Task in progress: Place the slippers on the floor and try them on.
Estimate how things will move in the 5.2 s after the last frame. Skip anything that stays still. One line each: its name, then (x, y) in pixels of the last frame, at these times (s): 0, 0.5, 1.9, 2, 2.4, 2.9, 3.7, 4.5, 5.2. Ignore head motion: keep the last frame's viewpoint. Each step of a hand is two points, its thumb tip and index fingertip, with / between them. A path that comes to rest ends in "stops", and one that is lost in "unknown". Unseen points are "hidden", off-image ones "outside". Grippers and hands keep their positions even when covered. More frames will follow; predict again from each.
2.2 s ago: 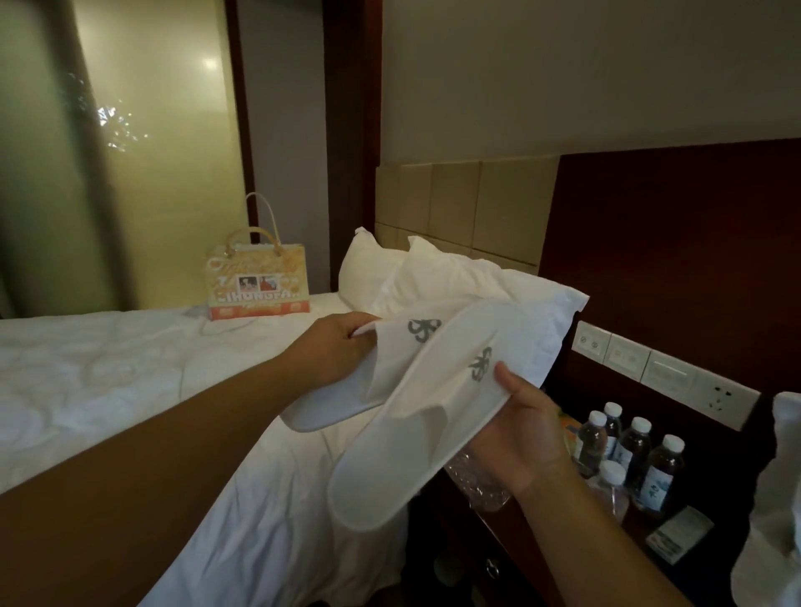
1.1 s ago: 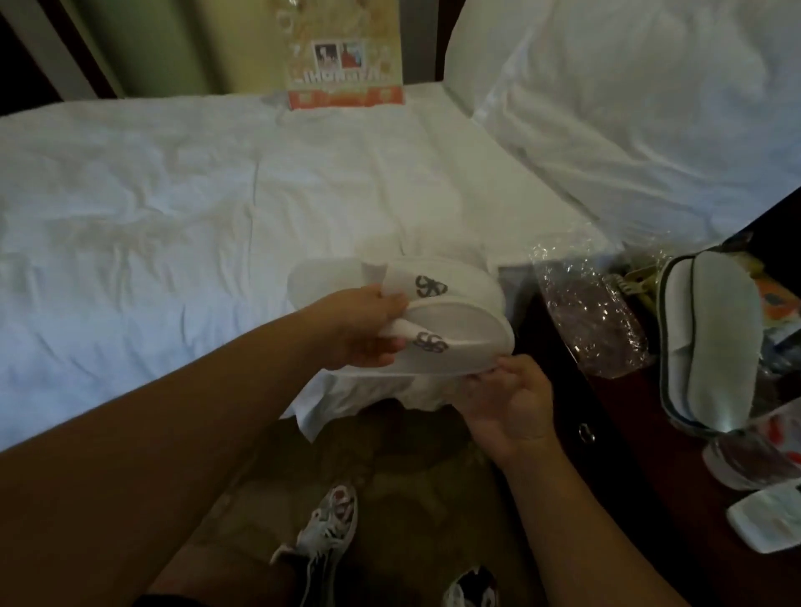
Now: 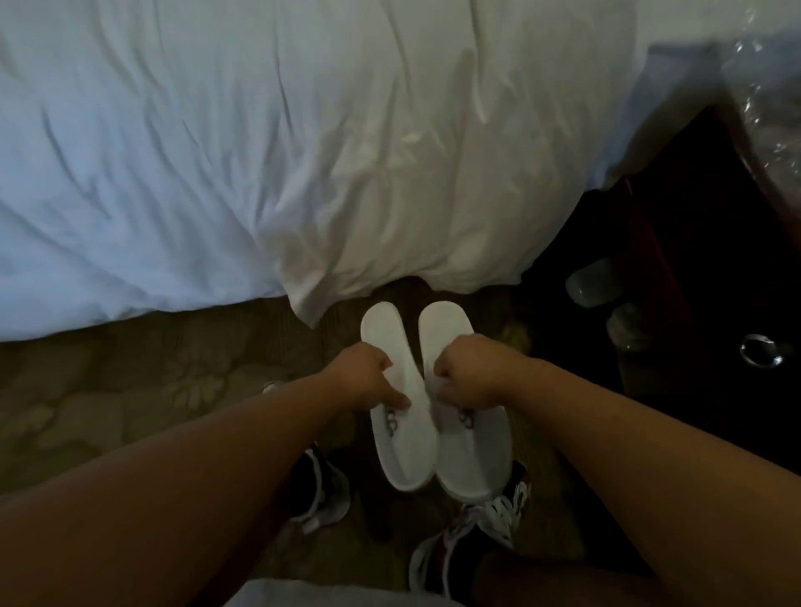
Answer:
white slipper with white trim: (398, 398) (376, 379) (369, 341) (368, 341) (369, 340) (368, 342) (371, 345) (373, 342) (385, 362)
white slipper with white trim: (463, 400) (427, 370) (417, 335) (417, 336) (416, 335) (415, 335) (417, 338) (415, 337) (429, 346)
left hand: (413, 404)/(383, 383) (390, 383)/(374, 371) (373, 354)/(383, 311) (374, 353)/(380, 310) (384, 343)/(379, 310) (380, 349)/(374, 317) (382, 348)/(377, 318) (382, 346)/(376, 304) (411, 316)/(409, 271)
right hand: (438, 387)/(463, 390) (419, 400)/(414, 369) (411, 336)/(401, 312) (411, 333)/(402, 309) (399, 334)/(403, 307) (406, 339)/(404, 311) (408, 339)/(407, 313) (407, 340)/(406, 305) (492, 291)/(491, 244)

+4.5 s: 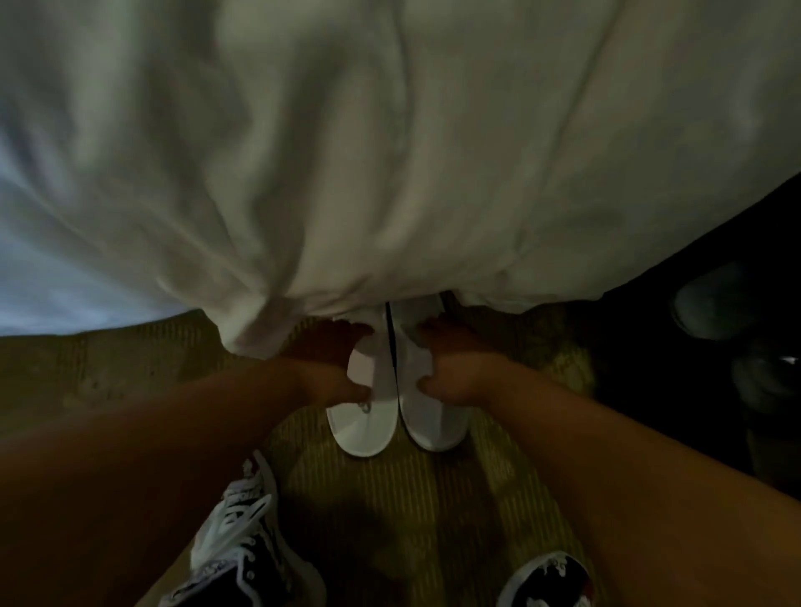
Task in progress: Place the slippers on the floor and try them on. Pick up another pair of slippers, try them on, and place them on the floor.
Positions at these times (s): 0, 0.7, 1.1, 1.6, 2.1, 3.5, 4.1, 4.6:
white slipper with white trim: (363, 380) outside outside hidden hidden hidden hidden hidden
white slipper with white trim: (428, 373) (466, 449) (466, 449) hidden hidden hidden hidden hidden
left hand: (377, 394)/(370, 321) outside/(473, 412) unknown

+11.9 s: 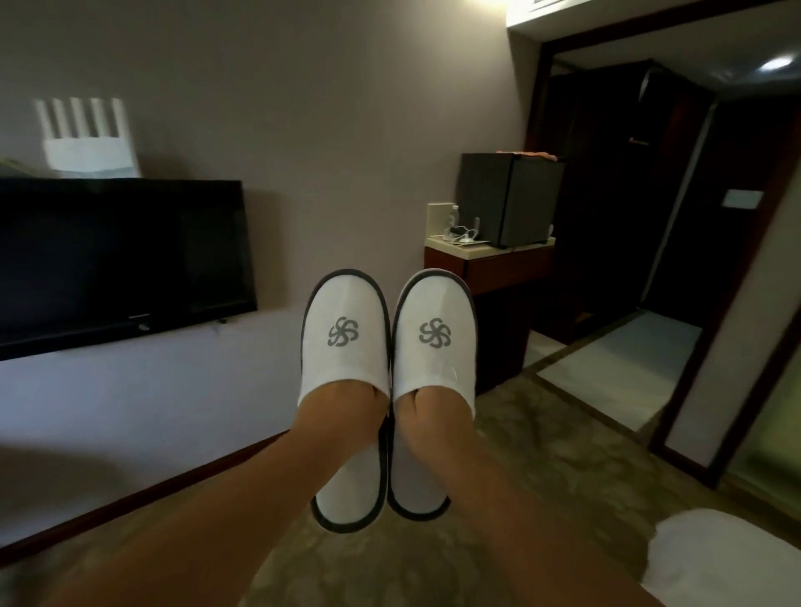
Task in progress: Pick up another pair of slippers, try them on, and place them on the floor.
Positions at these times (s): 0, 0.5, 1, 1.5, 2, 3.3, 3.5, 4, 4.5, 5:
white slipper with dark trim: (432, 390) (490, 330) (575, 314) (668, 296) (724, 283) outside outside outside outside outside
white slipper with dark trim: hidden (433, 319) (525, 306) (614, 277) (671, 268) outside outside outside outside outside
right hand: (405, 390)/(406, 416) (468, 318)/(468, 332) (547, 315)/(556, 315) (633, 289)/(653, 287) (695, 278)/(699, 277) outside outside outside outside outside

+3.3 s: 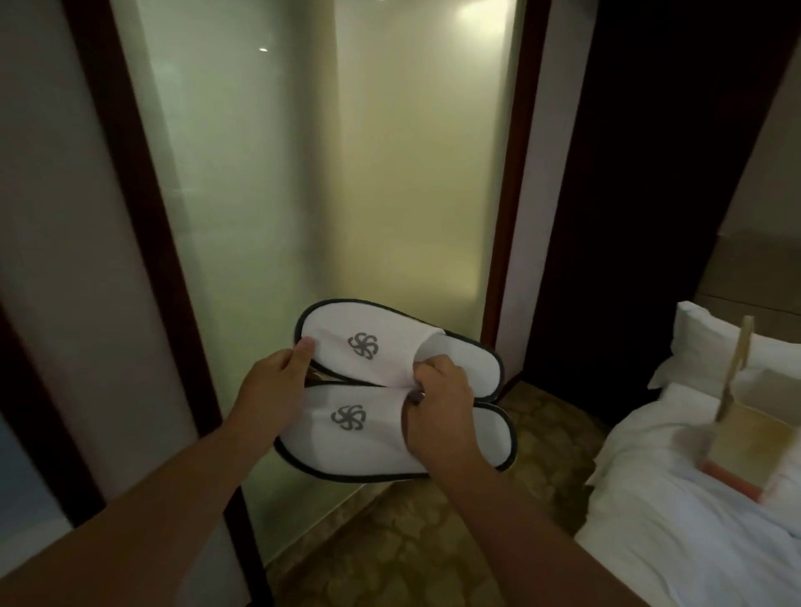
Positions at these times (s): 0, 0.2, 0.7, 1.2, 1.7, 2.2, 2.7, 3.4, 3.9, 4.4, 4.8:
white slipper with dark trim: (400, 349) (410, 328) (462, 322) (517, 311) (559, 332) (553, 357) (548, 414) (539, 503) (542, 541) stops
white slipper with dark trim: (392, 432) (397, 396) (443, 373) (503, 348) (539, 361) (536, 382) (532, 435) (526, 522) (531, 562) stops
left hand: (308, 336)/(316, 372) (330, 318)/(337, 348) (403, 303)/(410, 328) (466, 303)/(471, 324) (513, 317)/(508, 323) (518, 344)/(524, 332) (532, 418)/(533, 395) (520, 513)/(525, 487) (509, 525)/(514, 505) (512, 532)/(521, 511) (505, 543)/(513, 526)
right hand: (421, 397)/(407, 394) (416, 365)/(409, 342) (464, 347)/(472, 327) (514, 325)/(514, 313) (550, 338)/(550, 338) (552, 368)/(551, 364) (544, 424)/(547, 418) (536, 515)/(537, 508) (543, 552)/(545, 544) (541, 561)/(550, 549) (520, 555)/(528, 566)

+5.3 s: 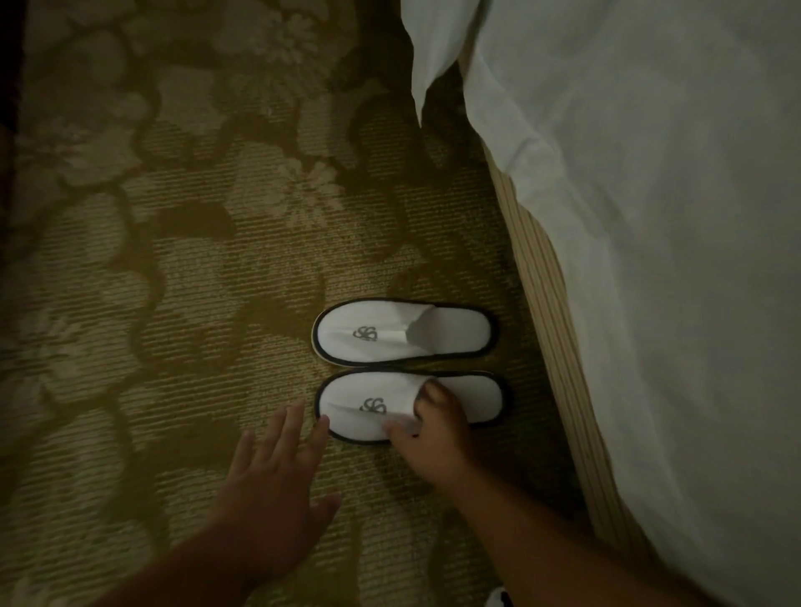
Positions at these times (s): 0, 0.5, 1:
left hand: (346, 488)/(324, 404) (333, 493)/(310, 412) (331, 499)/(304, 417)
right hand: (383, 418)/(407, 394) (386, 350)/(399, 347) (400, 356)/(400, 373)

